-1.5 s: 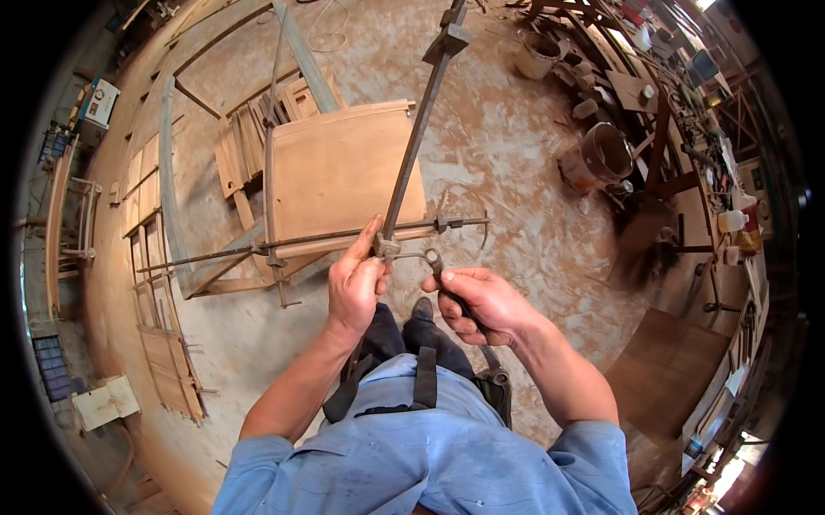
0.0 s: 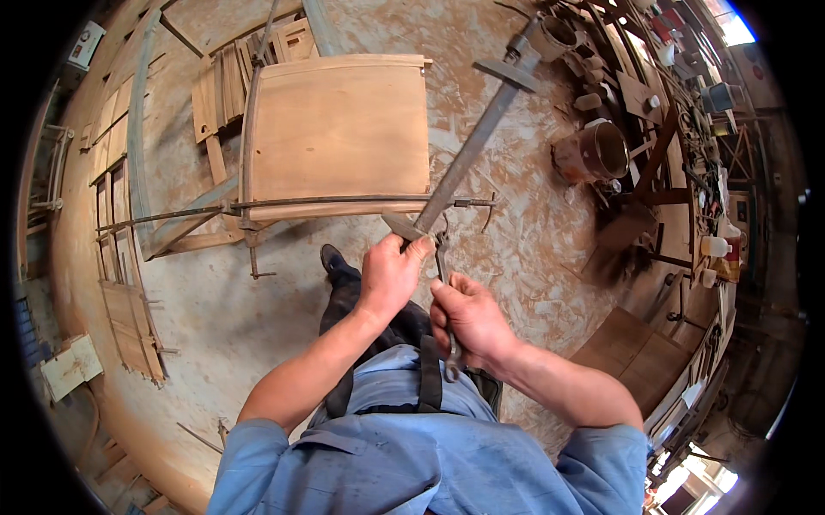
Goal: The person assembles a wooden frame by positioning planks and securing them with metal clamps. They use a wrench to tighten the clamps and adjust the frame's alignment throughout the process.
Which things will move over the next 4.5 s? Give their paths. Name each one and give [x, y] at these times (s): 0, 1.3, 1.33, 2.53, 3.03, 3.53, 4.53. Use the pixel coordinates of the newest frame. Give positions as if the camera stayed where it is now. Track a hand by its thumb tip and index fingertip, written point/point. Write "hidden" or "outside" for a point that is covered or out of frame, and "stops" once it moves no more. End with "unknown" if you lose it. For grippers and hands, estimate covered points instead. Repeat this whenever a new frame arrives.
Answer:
long metal bar clamp: [462, 161] [351, 181] [349, 175] [281, 76] [287, 82] [288, 86] [306, 73]
double-ended ring wrench: [447, 309] [428, 167] [426, 161] [417, 96] [484, 86] [488, 83] [479, 82]
left hand: [429, 239]/[420, 245] [360, 204]/[362, 159] [357, 197]/[358, 155] [223, 105]/[227, 88] [229, 97]/[235, 79] [243, 94]/[246, 80] [223, 83]/[239, 70]
right hand: [433, 281]/[439, 294] [445, 127]/[421, 138] [445, 123]/[421, 133] [421, 59]/[409, 73] [474, 67]/[468, 77] [477, 65]/[474, 78] [464, 65]/[465, 81]

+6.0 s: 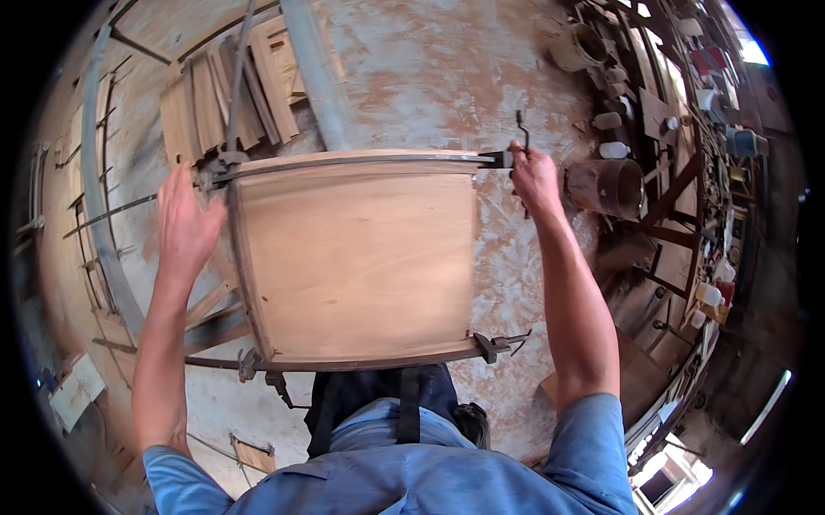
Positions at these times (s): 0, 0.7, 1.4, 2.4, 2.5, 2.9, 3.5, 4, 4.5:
long metal bar clamp: [303, 165] [299, 163] [252, 171] [232, 175] [232, 176] [233, 177] [228, 181] [237, 176] [270, 172]
double-ended ring wrench: [525, 165] [530, 167] [340, 200] [238, 206] [242, 202] [222, 248] [206, 244] [215, 276] [323, 271]
left hand: [209, 199]/[198, 167] [201, 205]/[202, 160] [185, 196]/[172, 194] [186, 196]/[176, 193] [187, 197]/[175, 194] [187, 197]/[173, 194] [184, 195]/[168, 197] [183, 196]/[170, 194] [181, 198]/[177, 191]
right hand: [511, 141]/[511, 161] [523, 144]/[520, 157] [354, 207]/[363, 206] [254, 207]/[262, 198] [257, 203]/[268, 200] [230, 218]/[234, 241] [217, 222]/[215, 249] [220, 277]/[237, 277] [382, 241]/[395, 247]

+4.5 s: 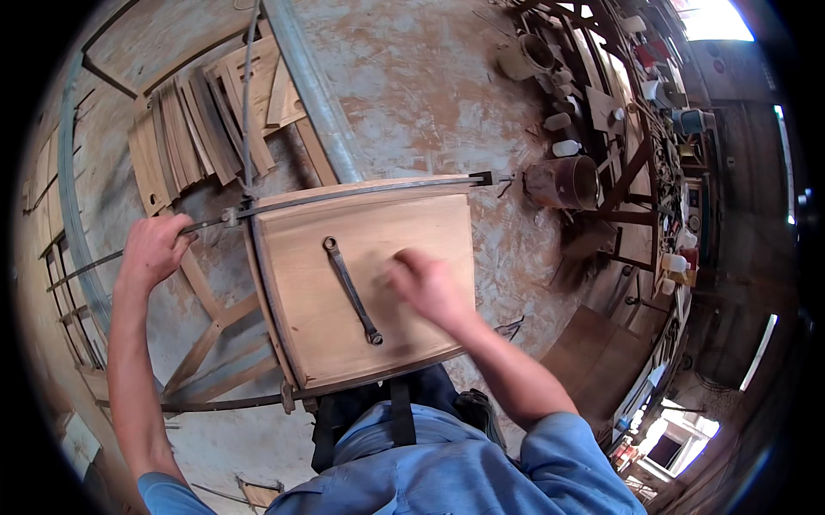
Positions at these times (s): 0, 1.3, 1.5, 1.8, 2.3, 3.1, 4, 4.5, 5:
long metal bar clamp: [277, 206] [323, 201] [314, 205] [289, 213] [284, 232] [341, 212] [475, 55] [435, 69] [394, 87]
left hand: [187, 237]/[182, 231] [196, 238]/[209, 223] [195, 239]/[207, 224] [202, 238]/[210, 222] [211, 248]/[215, 237] [258, 92]/[283, 48] [255, 234]/[256, 248] [256, 244]/[250, 261] [259, 255]/[249, 251]
right hand: [398, 259]/[406, 263] [533, 156]/[515, 158] [535, 167]/[527, 184] [468, 181]/[468, 174] [477, 195]/[478, 160] [541, 334]/[523, 312] [554, 253]/[553, 248] [537, 215]/[536, 213] [514, 210]/[513, 201]

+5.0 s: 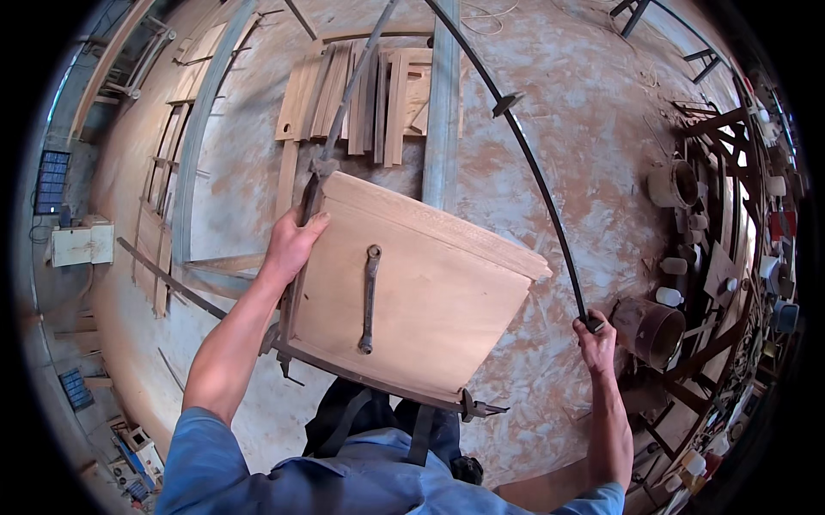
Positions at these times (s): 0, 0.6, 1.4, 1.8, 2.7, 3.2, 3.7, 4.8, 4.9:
long metal bar clamp: [526, 148] [427, 158] [376, 173] [373, 186] [456, 233] [485, 246] [490, 247] [523, 266] [548, 275]
clamped wooden frame panel: [406, 294] [407, 291] [407, 296] [412, 304] [407, 315] [395, 309] [393, 309] [435, 318] [424, 318]
left hand: [326, 217]/[323, 211] [316, 216]/[313, 211] [324, 222]/[323, 216] [333, 225]/[332, 219] [315, 216]/[317, 212] [309, 209]/[309, 210] [311, 208]/[311, 209] [516, 288]/[530, 252] [526, 292]/[530, 267]
right hand: [577, 321]/[582, 313] [545, 285]/[552, 272] [545, 281]/[545, 264] [545, 278]/[550, 261] [545, 287]/[542, 270] [542, 292]/[540, 273] [540, 293]/[541, 274] [629, 273]/[601, 268] [626, 292]/[604, 287]

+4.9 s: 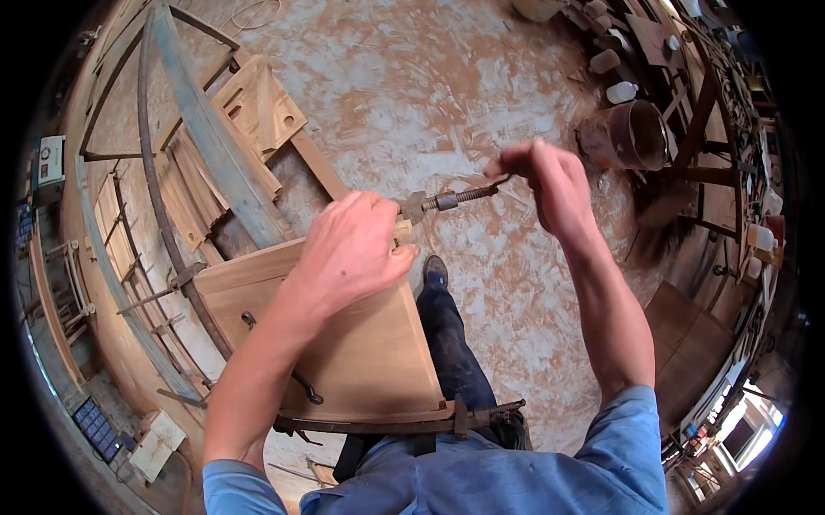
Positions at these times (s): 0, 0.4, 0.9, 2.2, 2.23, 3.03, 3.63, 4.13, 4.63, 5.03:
long metal bar clamp: [406, 209] [400, 211] [409, 217] [175, 288] [175, 289] [181, 288] [178, 285] [169, 289] [161, 294] [163, 291]
left hand: [397, 247]/[384, 215] [394, 237]/[382, 222] [398, 234]/[395, 211] [374, 240]/[341, 244] [374, 240]/[342, 244] [385, 234]/[363, 226] [368, 239]/[337, 239] [364, 240]/[331, 237] [367, 238]/[332, 235] [360, 238]/[338, 233]
right hand: [527, 149]/[500, 160] [458, 223]/[465, 200] [417, 228]/[422, 210] [452, 214]/[431, 196] [451, 213]/[429, 195] [456, 211]/[441, 187] [441, 220]/[435, 199] [455, 221]/[441, 169] [555, 218]/[540, 166] [498, 209]/[491, 192]

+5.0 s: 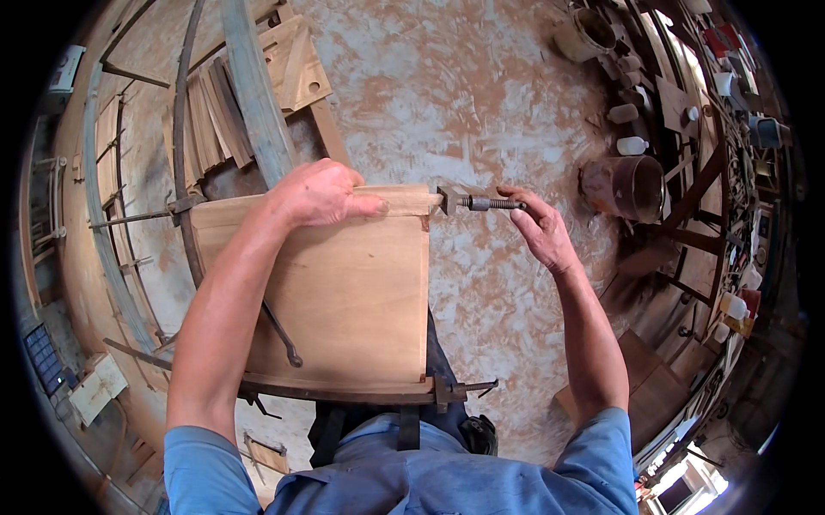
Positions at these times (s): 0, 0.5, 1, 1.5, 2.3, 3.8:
long metal bar clamp: [152, 216] [158, 214] [160, 219] [164, 217] [178, 211] [161, 217]
clamped wooden frame panel: [322, 294] [319, 292] [317, 292] [315, 290] [316, 282] [304, 281]
left hand: [378, 207]/[352, 199] [396, 210]/[361, 204] [401, 209]/[364, 206] [396, 212]/[366, 205] [410, 208]/[384, 199] [394, 211]/[354, 213]
right hand: [510, 212]/[506, 196] [526, 262]/[524, 235] [532, 240]/[536, 228] [559, 154]/[544, 163] [542, 144]/[545, 170] [527, 180]/[524, 196]

